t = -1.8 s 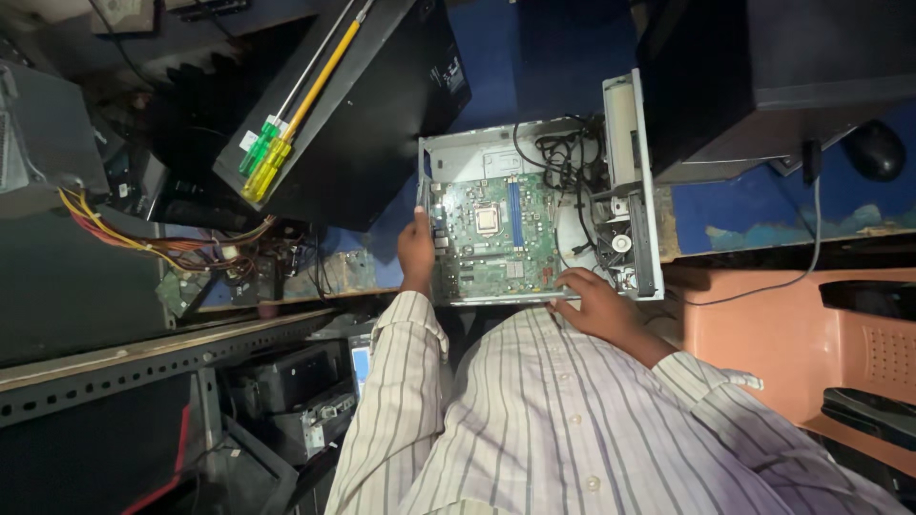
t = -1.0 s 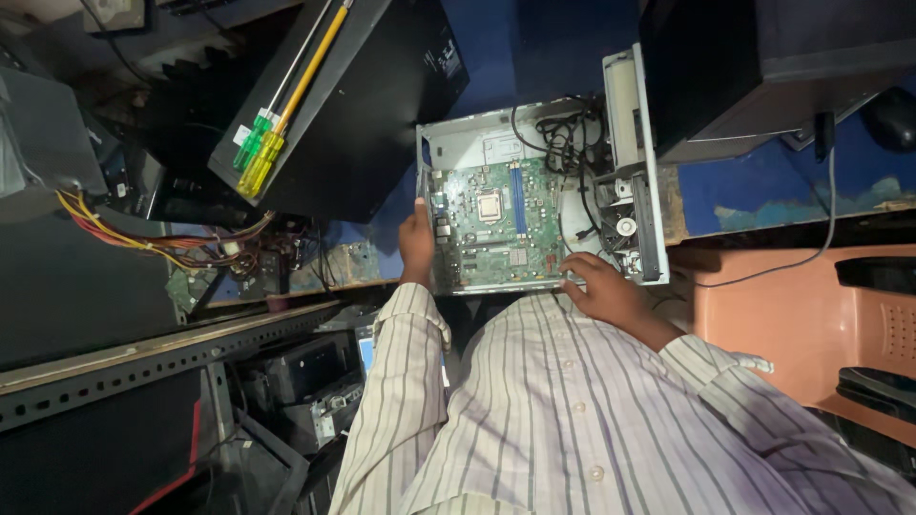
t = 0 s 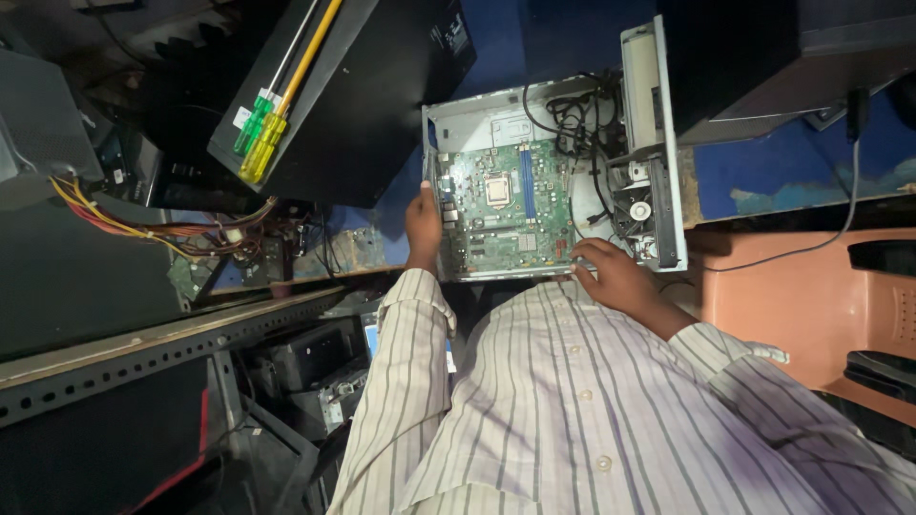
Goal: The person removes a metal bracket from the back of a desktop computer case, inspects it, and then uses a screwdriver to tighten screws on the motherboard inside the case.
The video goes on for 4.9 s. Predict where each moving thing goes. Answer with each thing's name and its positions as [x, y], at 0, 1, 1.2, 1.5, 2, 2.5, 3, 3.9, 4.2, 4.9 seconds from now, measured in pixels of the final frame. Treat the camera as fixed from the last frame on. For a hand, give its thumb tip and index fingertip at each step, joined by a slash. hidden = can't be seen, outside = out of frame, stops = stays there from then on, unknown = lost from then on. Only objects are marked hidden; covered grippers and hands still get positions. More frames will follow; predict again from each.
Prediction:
left hand: [427, 175]/[441, 195] [427, 179]/[440, 199] [430, 184]/[443, 199] [426, 172]/[440, 189] [441, 197]/[452, 209] [439, 207]/[450, 211] [436, 210]/[454, 214] [452, 223]/[447, 198] [452, 228]/[453, 208] [427, 205]/[447, 207]
right hand: [574, 270]/[573, 257] [573, 268]/[571, 252] [546, 266]/[544, 250] [470, 229]/[467, 210] [471, 234]/[464, 219] [463, 212]/[457, 200] [456, 216]/[445, 198] [461, 215]/[441, 198] [464, 219]/[450, 197] [470, 224]/[464, 203]

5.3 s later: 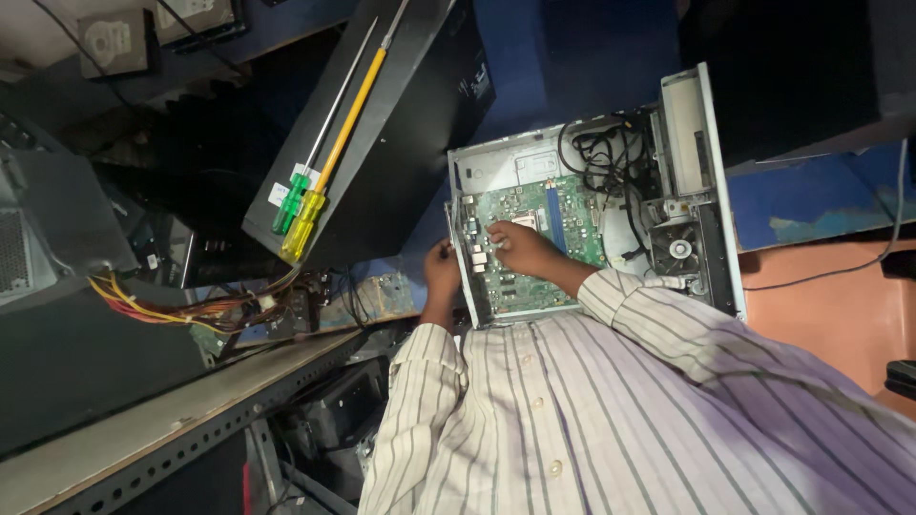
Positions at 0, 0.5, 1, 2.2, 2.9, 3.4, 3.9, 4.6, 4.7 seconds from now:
silver metal I/O shield bracket: [452, 243] [447, 241] [449, 270] [553, 244] [579, 262] [562, 251] [546, 261] [552, 243] [552, 240]
left hand: [456, 235]/[461, 229] [448, 244]/[448, 235] [445, 284]/[440, 267] [479, 288]/[498, 267] [502, 306]/[506, 288] [521, 321]/[506, 280] [525, 319]/[506, 281] [496, 279]/[490, 269] [497, 277]/[491, 267]
right hand: [494, 253]/[487, 229] [490, 263]/[483, 241] [488, 243]/[487, 234] [579, 243]/[576, 231] [597, 265]/[601, 248] [597, 236]/[593, 236] [579, 239]/[581, 248] [583, 241]/[579, 236] [584, 241]/[582, 234]

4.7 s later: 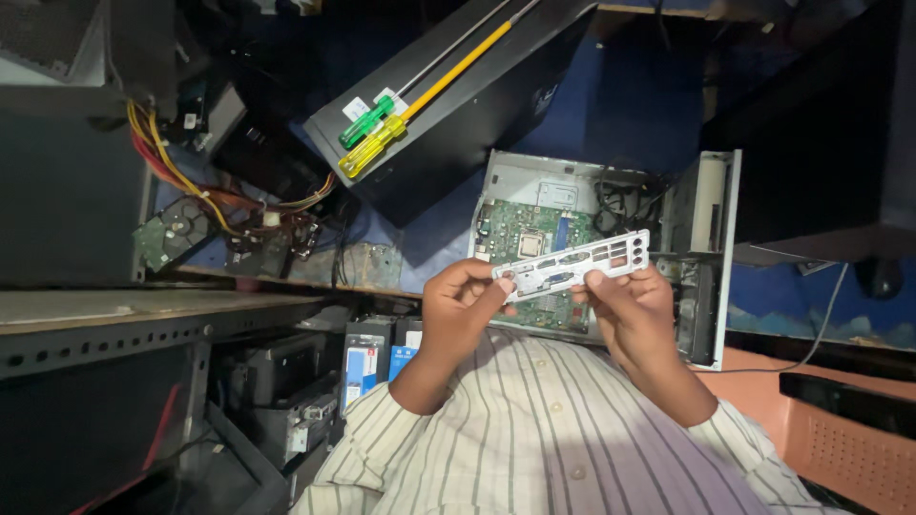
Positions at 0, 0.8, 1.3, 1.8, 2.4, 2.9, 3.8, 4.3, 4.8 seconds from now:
silver metal I/O shield bracket: [571, 266] [579, 284] [598, 293] [595, 291] [582, 284] [579, 288] [578, 278] [573, 286] [599, 284]
left hand: [505, 285]/[502, 275] [540, 298]/[540, 283] [540, 314]/[557, 303] [552, 321]/[561, 298] [556, 307]/[575, 298] [552, 302]/[571, 296] [538, 297]/[552, 271] [541, 305]/[548, 282] [573, 322]/[574, 279]
right hand: [595, 276]/[595, 270] [594, 289]/[606, 271] [585, 303]/[602, 249] [584, 297]/[602, 252] [587, 290]/[600, 274] [589, 287]/[591, 274] [595, 282]/[595, 271] [591, 292]/[587, 281] [612, 305]/[605, 283]

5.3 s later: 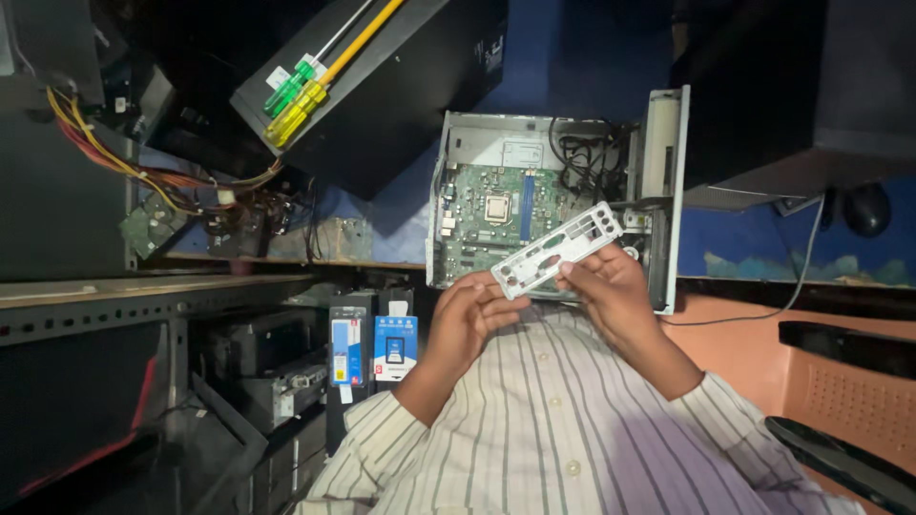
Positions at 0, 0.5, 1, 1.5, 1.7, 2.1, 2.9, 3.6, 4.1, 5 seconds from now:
silver metal I/O shield bracket: [555, 250] [528, 262] [527, 257] [538, 262] [555, 276] [531, 256] [537, 237] [542, 247] [543, 250] [530, 250]
left hand: [480, 287]/[501, 276] [487, 302]/[492, 296] [479, 295]/[497, 296] [493, 311]/[497, 306] [510, 321]/[510, 307] [498, 306]/[495, 290] [476, 270]/[469, 262] [474, 275]/[471, 271] [479, 280]/[477, 276] [460, 279]/[458, 273]
right hand: [568, 266]/[566, 248] [537, 275]/[532, 257] [539, 265]/[537, 239] [545, 264]/[546, 249] [546, 278]/[552, 256] [533, 279]/[522, 251] [545, 237]/[533, 242] [549, 243]/[546, 254] [550, 245]/[546, 255] [538, 247]/[530, 254]

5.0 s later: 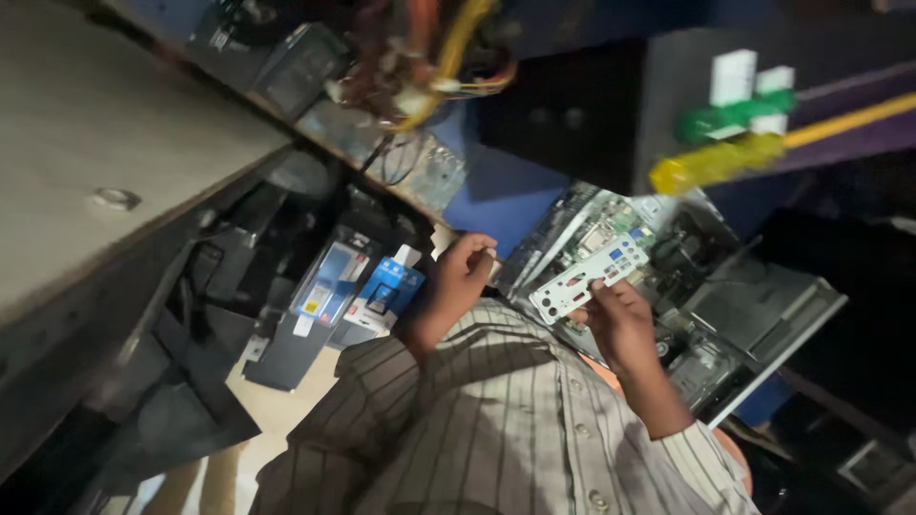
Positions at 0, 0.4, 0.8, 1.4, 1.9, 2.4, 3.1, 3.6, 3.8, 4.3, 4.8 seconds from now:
silver metal I/O shield bracket: [588, 279] [602, 266] [607, 266] [571, 243] [565, 236] [573, 255] [537, 246] [545, 248] [543, 248] [561, 249] [556, 274]
left hand: [493, 253]/[492, 242] [553, 271]/[556, 257] [579, 308]/[600, 276] [538, 238]/[540, 231] [530, 224]/[529, 205] [546, 281]/[569, 241] [537, 260]/[548, 241] [543, 257]/[550, 240] [539, 260]/[548, 243] [560, 291]/[582, 244] [558, 250]/[593, 254]
right hand: [601, 285]/[584, 281] [610, 274]/[591, 266] [599, 269]/[585, 253] [609, 265]/[611, 243] [604, 267]/[600, 249] [602, 259]/[592, 245] [580, 264]/[584, 245] [574, 266]/[573, 245] [566, 264]/[561, 248] [567, 258]/[558, 254] [567, 270]/[556, 252]

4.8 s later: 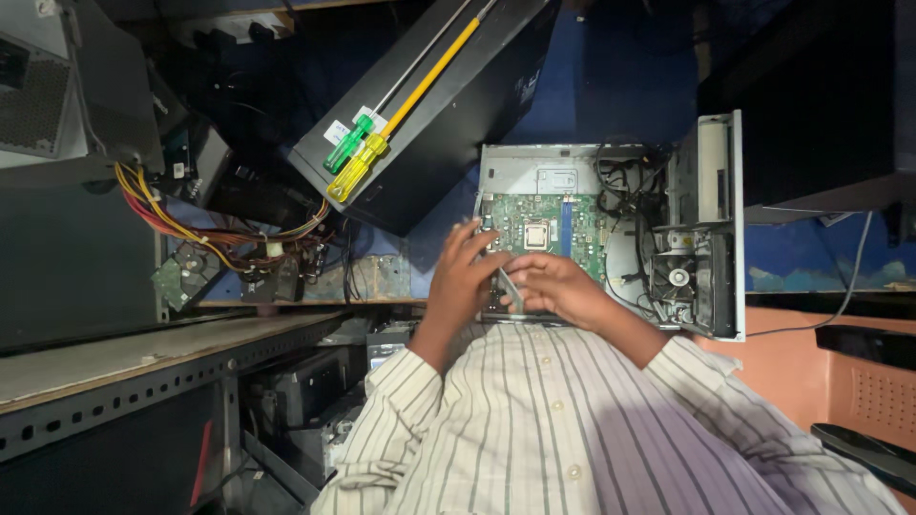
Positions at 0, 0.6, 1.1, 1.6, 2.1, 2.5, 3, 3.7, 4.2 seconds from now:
silver metal I/O shield bracket: [510, 286] [484, 252] [443, 245] [455, 245] stops
left hand: [491, 269]/[507, 255] [475, 265]/[445, 232] [448, 254]/[446, 242] [460, 242]/[464, 235] [456, 239]/[459, 239] [457, 235]/[463, 233] [449, 235]/[462, 234] [461, 250]/[467, 237] [462, 250]/[464, 239]
right hand: [521, 277]/[510, 272] [495, 291]/[503, 262] [504, 284]/[509, 264] [509, 280]/[513, 258] [507, 282]/[511, 260] [507, 282]/[509, 261] [508, 285]/[506, 259] [505, 287]/[510, 265] [477, 287]/[474, 264]

